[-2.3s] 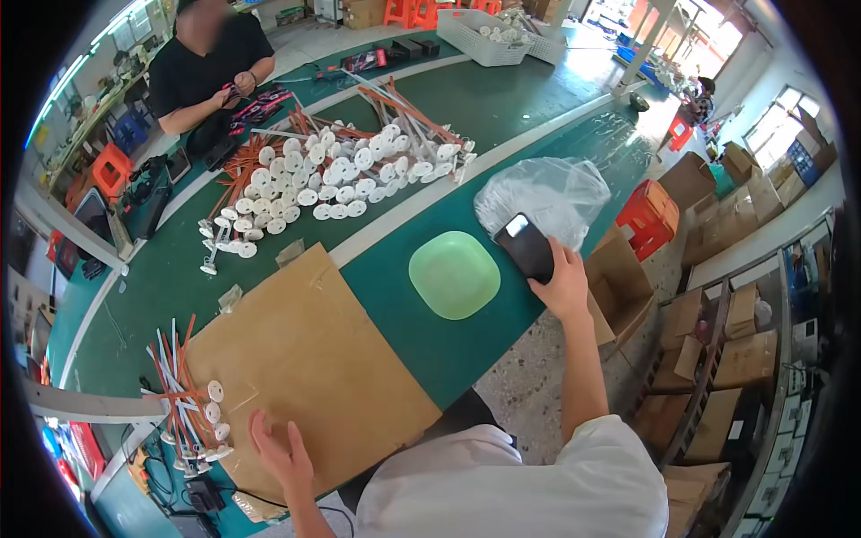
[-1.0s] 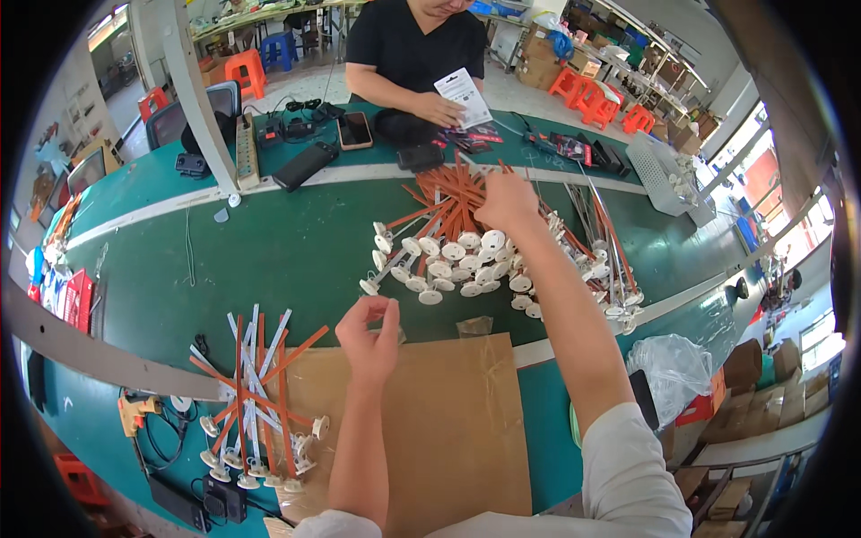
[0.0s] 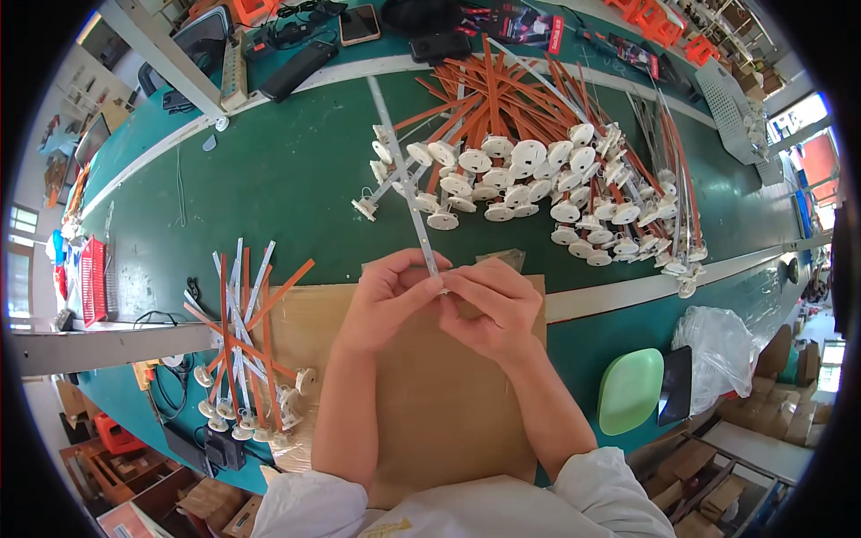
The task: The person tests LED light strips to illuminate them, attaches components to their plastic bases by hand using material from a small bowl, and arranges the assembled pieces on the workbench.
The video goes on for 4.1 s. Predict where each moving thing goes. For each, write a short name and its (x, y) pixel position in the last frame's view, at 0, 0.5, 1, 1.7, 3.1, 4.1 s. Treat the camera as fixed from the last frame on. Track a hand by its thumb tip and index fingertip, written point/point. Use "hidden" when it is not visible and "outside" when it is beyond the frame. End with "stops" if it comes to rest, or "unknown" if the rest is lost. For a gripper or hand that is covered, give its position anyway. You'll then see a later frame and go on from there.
LED strip with white base: (405, 183) (386, 183) (299, 163) (317, 190) stops
LED strip with white base: hidden hidden hidden hidden (344, 158) (312, 158)
left hand: (437, 277)/(446, 261) (434, 281)/(445, 254) (373, 252)/(355, 249) (365, 220)/(359, 224) (385, 266)/(397, 237) (349, 260)/(367, 225)
right hand: (453, 295)/(450, 277) (457, 279)/(450, 266) (418, 195)/(416, 187) (400, 152)/(396, 149) (397, 276)/(402, 259) (412, 257)/(411, 238)

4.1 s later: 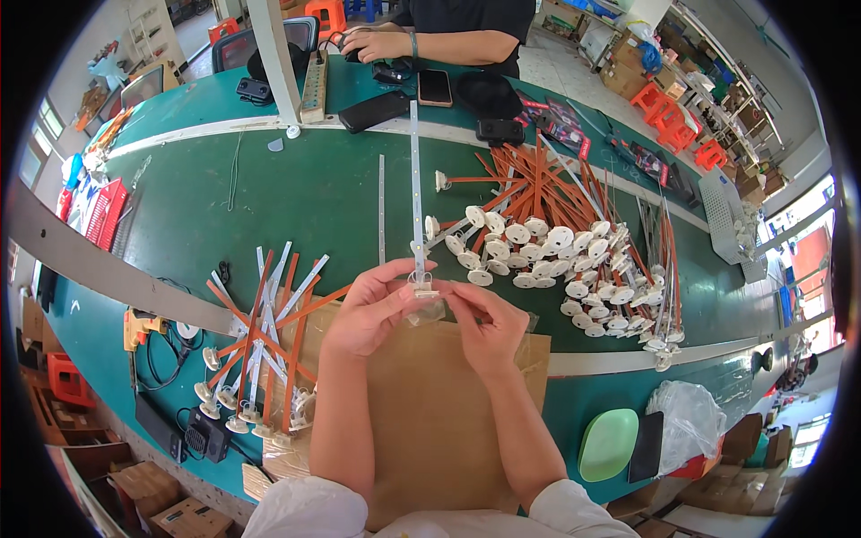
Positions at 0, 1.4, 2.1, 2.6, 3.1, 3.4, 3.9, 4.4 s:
LED strip with white base: (416, 195) (331, 187) (394, 223) (384, 222) stops
LED strip with white base: (474, 179) (474, 179) (474, 179) (468, 185) (463, 192) (459, 196) (481, 219) (439, 206)
left hand: (415, 286)/(432, 263) (386, 254)/(370, 233) (428, 300)/(418, 275) (433, 294)/(420, 282) (425, 270)/(417, 265) (426, 262)/(435, 269) (436, 290)/(463, 285) (447, 299)/(448, 278)
right hand: (455, 300)/(460, 283) (674, 300)/(668, 300) (523, 269)/(519, 255) (451, 180)/(454, 166) (454, 211)/(452, 203) (439, 203)/(435, 186) (456, 313)/(460, 304) (459, 306)/(462, 292)

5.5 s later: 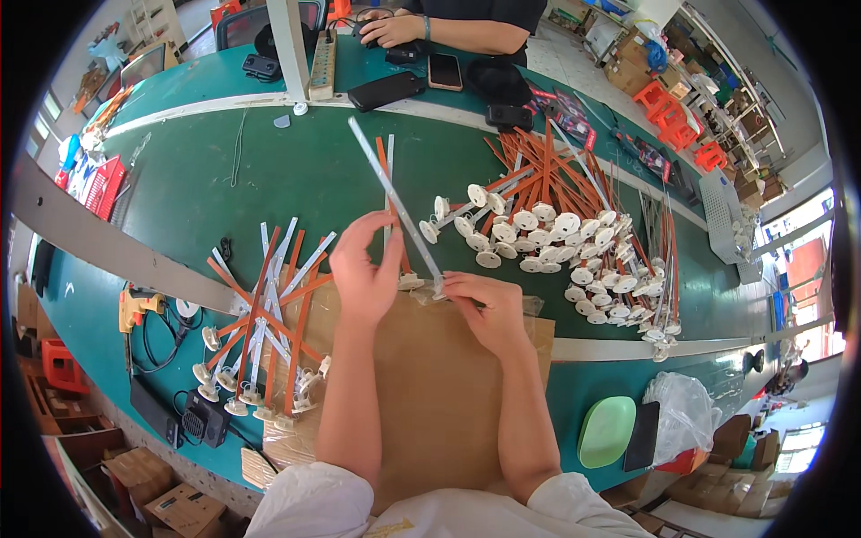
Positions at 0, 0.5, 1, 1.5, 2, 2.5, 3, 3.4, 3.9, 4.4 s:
LED strip with white base: (389, 202) (389, 202) (389, 202) (389, 202) (389, 202) (389, 202) (389, 202) (393, 202) (452, 216) (452, 414)
LED strip with white base: (393, 204) (393, 204) (393, 204) (393, 204) (393, 204) (393, 204) (393, 204) (393, 200) (448, 195) (458, 403)
LED strip with white base: (397, 204) (381, 213) (390, 215) (390, 215) (390, 215) (390, 215) (390, 215) (388, 209) (458, 222) (455, 414)
LED strip with white base: hidden hidden (460, 217) (505, 275) (585, 394) (442, 420) (408, 411) (377, 392) (345, 363) (417, 411)
left hand: (400, 233)/(394, 219) (428, 268)/(424, 256) (430, 238)/(428, 239) (480, 277)/(479, 273) (501, 428)/(499, 413) (446, 496)/(451, 484) (413, 485)/(422, 478) (378, 485)/(373, 483) (365, 457)/(358, 454) (425, 483)/(403, 476)
right hand: (459, 292)/(452, 286) (454, 218)/(452, 212) (450, 225)/(442, 208) (511, 365)/(511, 362) (513, 483)/(526, 489) (458, 514)/(467, 518) (431, 511)/(429, 512) (396, 226)/(419, 206) (437, 216)/(447, 190) (435, 440)/(449, 412)

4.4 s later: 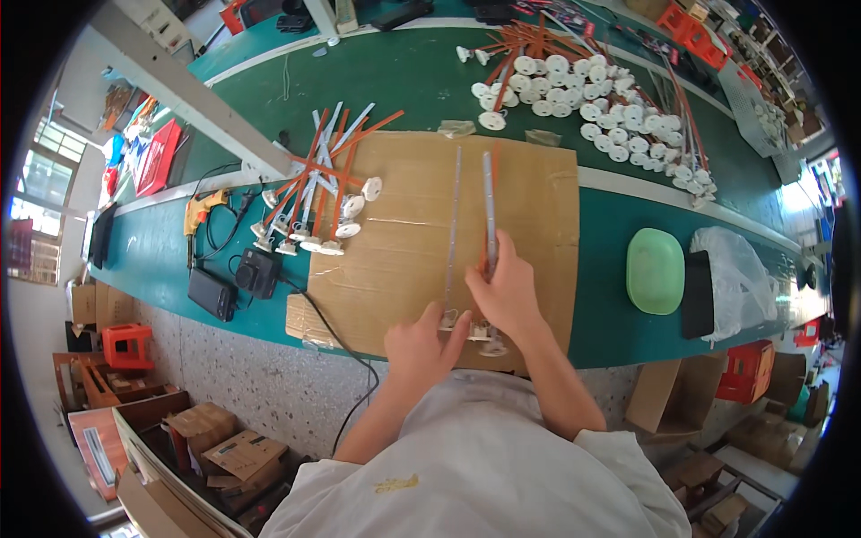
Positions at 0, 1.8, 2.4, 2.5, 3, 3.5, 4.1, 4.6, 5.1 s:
LED strip with white base: (490, 242) (468, 206) (477, 190) (509, 227) stops
LED strip with white base: (495, 235) (494, 215) stops
LED strip with white base: (502, 87) hidden hidden hidden (516, 170) (453, 222) (512, 243) (483, 223) (471, 227)
left hand: (467, 322)/(445, 318) (476, 323)/(493, 305) (497, 341)/(495, 321) (501, 339)/(495, 314) (483, 330)/(466, 303) (464, 330)/(487, 315) (438, 291)/(432, 263) (518, 334)/(525, 310) (514, 320)/(517, 300)
right hand: (475, 274)/(489, 249) (505, 325)/(503, 302) (510, 333)/(518, 302) (508, 316)/(519, 285) (574, 288)/(571, 298) (505, 335)/(514, 323) (553, 340)/(553, 330) (554, 343)/(561, 331) (638, 314)/(643, 300)

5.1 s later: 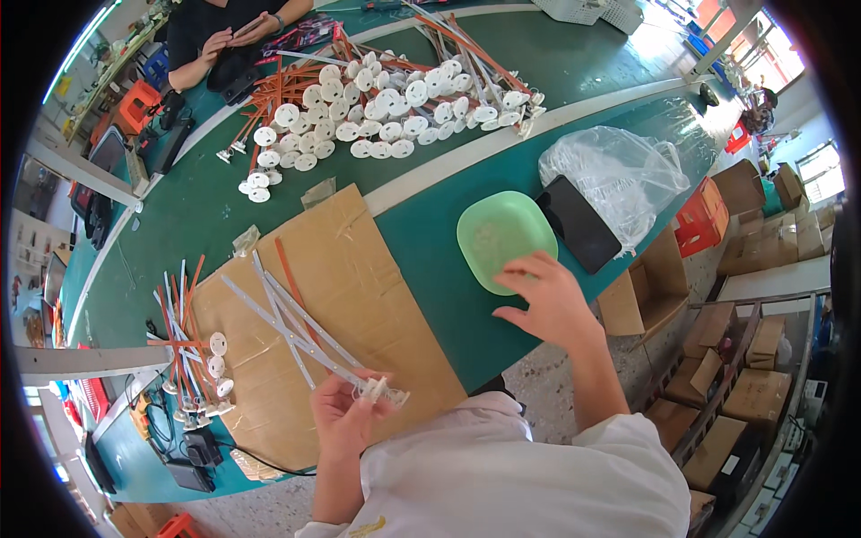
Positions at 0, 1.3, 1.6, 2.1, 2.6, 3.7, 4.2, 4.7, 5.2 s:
green plastic bowl: (507, 241) (460, 307) stops
LED strip with white base: (299, 325) (299, 325) (299, 325) (299, 325) (299, 325) (299, 325) (279, 357) (248, 364) (248, 367)
LED strip with white base: (293, 338) (268, 350) (266, 354) (240, 384) (258, 391) (181, 369) hidden hidden hidden
left hand: (374, 397)/(371, 373) (377, 388)/(358, 353) (341, 403)/(338, 348) (352, 412)/(330, 360) (350, 421)/(334, 374) (205, 405)/(192, 407) (323, 409)/(306, 398) (387, 439)/(376, 406) (372, 434)/(363, 403)
right hand: (511, 298)/(507, 283) (454, 323)/(452, 319) (386, 385)/(382, 380) (376, 399)/(367, 402) (372, 403)/(363, 406) (424, 381)/(443, 374) (389, 413)/(373, 410) (435, 366)/(428, 362) (462, 292)/(463, 275)

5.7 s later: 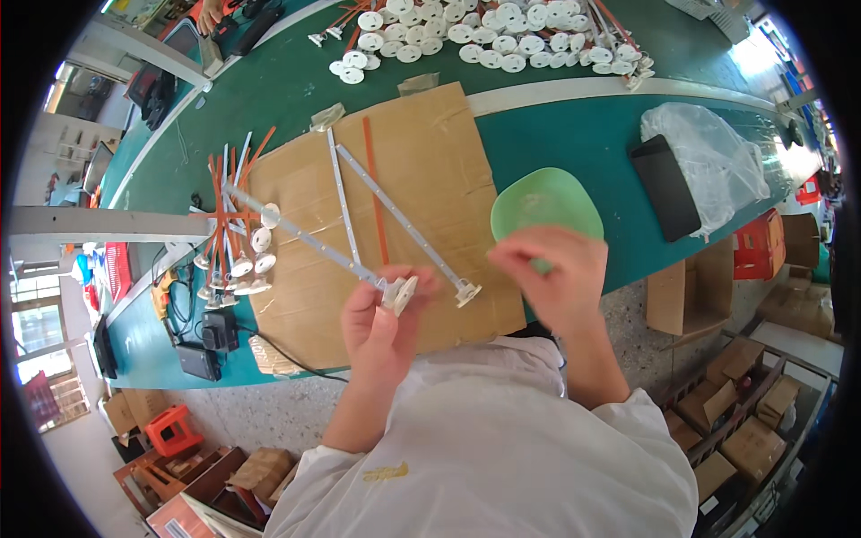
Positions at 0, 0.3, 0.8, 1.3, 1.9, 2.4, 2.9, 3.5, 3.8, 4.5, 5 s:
LED strip with white base: (309, 241) (320, 240) (318, 246) (283, 282) (277, 277) (239, 301) (225, 329) (277, 302) (295, 305) (160, 226) (213, 259)
left hand: (383, 311)/(403, 269) (388, 316)/(410, 253) (385, 321)/(406, 256) (406, 349)/(408, 278) (408, 339)/(409, 273) (420, 323)/(400, 275) (431, 340)/(402, 282) (435, 344)/(426, 291) (436, 347)/(433, 295) (263, 279)/(249, 292) (227, 291)/(210, 293)
right hand: (506, 252)/(507, 249) (430, 320)/(432, 315) (424, 324)/(418, 316) (435, 323)/(434, 318) (433, 317)/(433, 311) (444, 337)/(454, 303) (435, 343)/(456, 305) (437, 346)/(473, 340) (441, 346)/(478, 341) (457, 267)/(486, 262) (467, 312)/(451, 304)

